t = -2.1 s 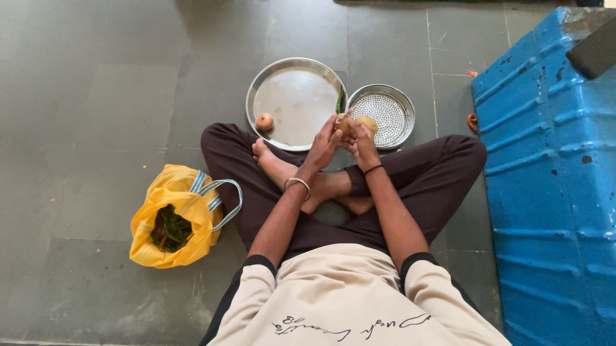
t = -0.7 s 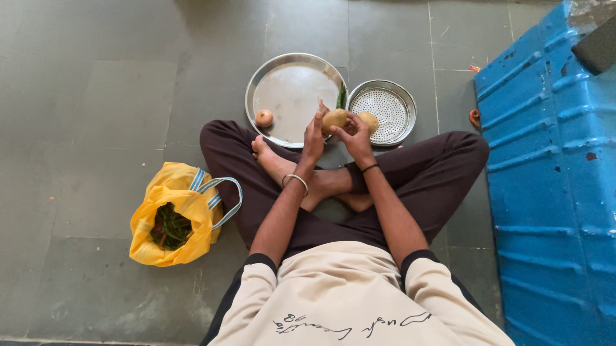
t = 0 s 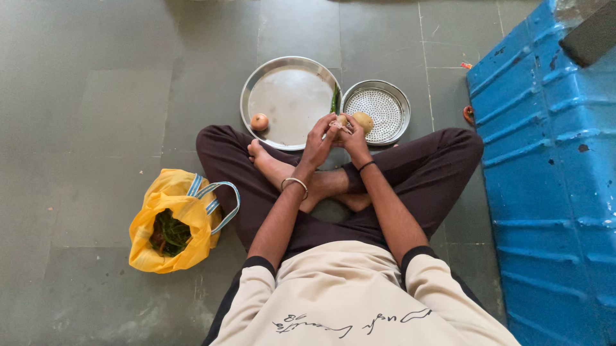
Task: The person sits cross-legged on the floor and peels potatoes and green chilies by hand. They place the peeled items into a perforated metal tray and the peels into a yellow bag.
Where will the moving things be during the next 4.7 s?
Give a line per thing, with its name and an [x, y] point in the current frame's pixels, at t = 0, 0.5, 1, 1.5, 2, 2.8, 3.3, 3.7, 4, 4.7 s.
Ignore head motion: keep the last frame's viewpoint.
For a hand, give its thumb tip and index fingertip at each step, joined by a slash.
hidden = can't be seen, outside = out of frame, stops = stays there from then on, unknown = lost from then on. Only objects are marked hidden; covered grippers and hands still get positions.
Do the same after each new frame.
yellow-brown potato: [340, 124] [340, 130] [335, 134] [334, 133] [333, 128] [333, 133] [333, 135] [332, 135] [334, 134] [329, 132]
left hand: [332, 125]/[332, 116] [332, 125]/[332, 116] [330, 123]/[329, 117] [330, 123]/[330, 117] [327, 121]/[329, 116] [326, 122]/[328, 118] [326, 122]/[331, 116] [322, 122]/[330, 116] stops
right hand: [336, 128]/[340, 115] [330, 132]/[337, 117] [328, 136]/[331, 123] [330, 133]/[330, 125] [334, 129]/[333, 122] [328, 133]/[334, 123] [333, 131]/[334, 123] [335, 129]/[334, 125] [336, 126]/[335, 125] [331, 129]/[330, 122]

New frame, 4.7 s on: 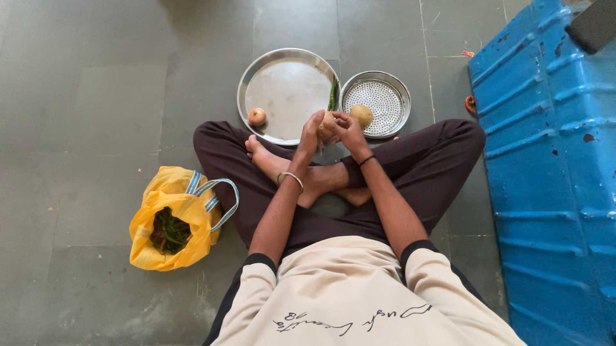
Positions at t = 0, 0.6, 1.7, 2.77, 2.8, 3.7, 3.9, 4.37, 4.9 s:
small beige cloth with red stripes: hidden hidden [321, 116] hidden hidden [330, 114] [330, 113] [331, 111] [332, 109]
left hand: [317, 113]/[325, 109] [337, 126]/[325, 104] [324, 115]/[318, 107] [325, 114]/[325, 105] [325, 115]/[325, 105] [329, 117]/[329, 105] [328, 117]/[328, 104] [330, 120]/[331, 106] [324, 115]/[328, 105]
right hand: [329, 122]/[327, 115] [335, 121]/[336, 111] [333, 118]/[327, 118] [338, 113]/[333, 112] stops

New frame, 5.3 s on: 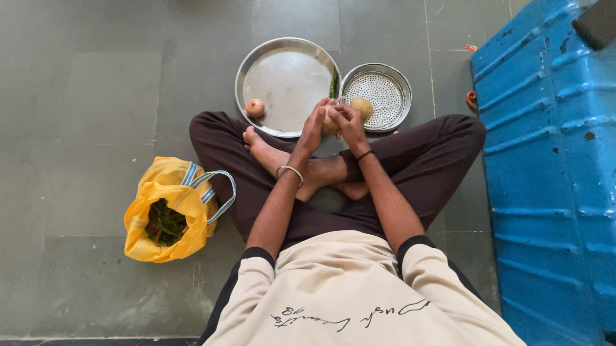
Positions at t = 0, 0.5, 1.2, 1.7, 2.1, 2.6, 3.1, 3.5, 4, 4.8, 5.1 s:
yellow-brown potato: [330, 120] [333, 113] [330, 117] [329, 116] [332, 108] [339, 107] [335, 109] [337, 109] [347, 99] stops
small beige cloth with red stripes: [332, 103] [330, 102] [328, 102] [318, 113] [318, 117] [312, 114] [307, 114] [304, 110] [305, 98] [313, 106] [310, 103]
left hand: [323, 110]/[329, 100] [318, 108]/[329, 102] [317, 108]/[328, 101] [311, 102]/[321, 100] [314, 108]/[321, 104] [305, 104]/[310, 100] [297, 102]/[302, 100] [284, 102]/[302, 94] [270, 97]/[300, 79] [308, 96]/[309, 91] [301, 96]/[306, 91]
right hand: [332, 110]/[329, 110] [340, 106]/[334, 109] [335, 109]/[330, 112] [335, 109]/[330, 108] [346, 102]/[336, 98] [352, 100]/[341, 97] [340, 105]/[336, 101] [342, 105]/[339, 99] [349, 97]/[352, 89] [347, 97]/[347, 91] [345, 99]/[348, 84]

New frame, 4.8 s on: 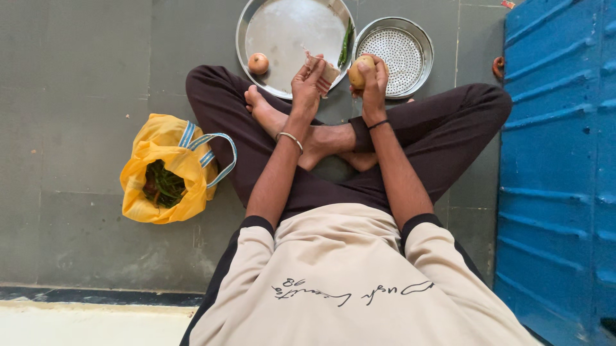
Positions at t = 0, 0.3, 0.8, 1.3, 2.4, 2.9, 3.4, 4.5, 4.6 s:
yellow-brown potato: [361, 72] [361, 68] [358, 75] [354, 76] [344, 76] stops
small beige cloth with red stripes: [325, 73] [322, 69] [353, 70] [350, 69] [341, 67] stops
left hand: [320, 62]/[322, 55] [312, 61]/[319, 55] [344, 80]/[344, 58] [361, 94]/[355, 62] [352, 85]/[350, 74] [342, 77]/[332, 61] [350, 82]/[335, 63] [355, 94]/[335, 63] [356, 95]/[335, 62]
right hand: [363, 64]/[365, 57] [362, 66]/[366, 49] [345, 75]/[354, 61] [341, 81]/[359, 56] [342, 86]/[346, 57] [339, 83]/[349, 55] [343, 86]/[351, 55] [336, 85]/[357, 56] [337, 87]/[358, 56]

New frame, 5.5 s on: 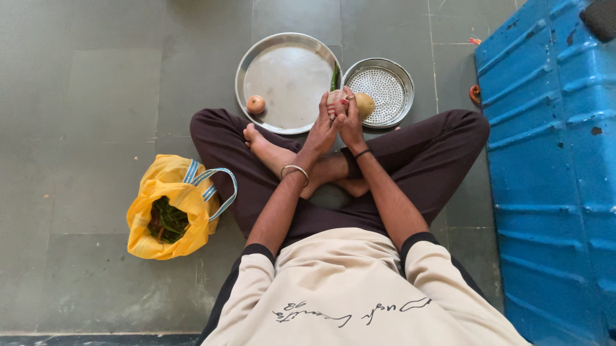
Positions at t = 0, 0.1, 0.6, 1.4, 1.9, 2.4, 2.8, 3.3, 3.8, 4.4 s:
left hand: [342, 117]/[324, 91] [341, 116]/[324, 91] [340, 114]/[323, 91] [335, 109]/[327, 93] [328, 105]/[326, 94] [334, 108]/[314, 87] [352, 124]/[332, 91] [327, 109]/[323, 92] [329, 109]/[326, 95] [339, 115]/[333, 98]
right hand: [337, 102]/[344, 87] [338, 101]/[344, 87] [340, 103]/[344, 86] [340, 104]/[344, 85] [338, 104]/[344, 84] [338, 103]/[342, 85] [339, 104]/[339, 88] [326, 117]/[337, 93] [326, 117]/[333, 100] [327, 116]/[342, 102]

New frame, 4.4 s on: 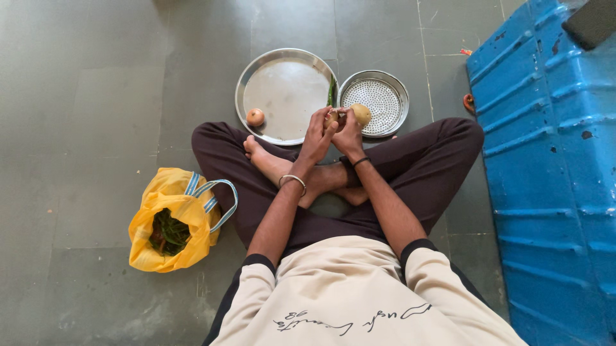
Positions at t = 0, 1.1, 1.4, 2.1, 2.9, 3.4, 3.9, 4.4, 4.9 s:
yellow-brown potato: [331, 121] [328, 122] [328, 122] [328, 122] [329, 122] [327, 124] [325, 124] [323, 123] [310, 121]
small beige cloth with red stripes: [333, 113] [336, 115] [335, 116] [334, 118] [334, 117] [332, 119] [331, 119] [330, 119] [307, 107]
left hand: [336, 124]/[329, 108] [334, 125]/[328, 109] [331, 126]/[329, 111] [331, 125]/[329, 111] [331, 125]/[330, 112] [330, 125]/[329, 113] [329, 124]/[326, 112] [323, 122]/[321, 111] [305, 112]/[305, 107]

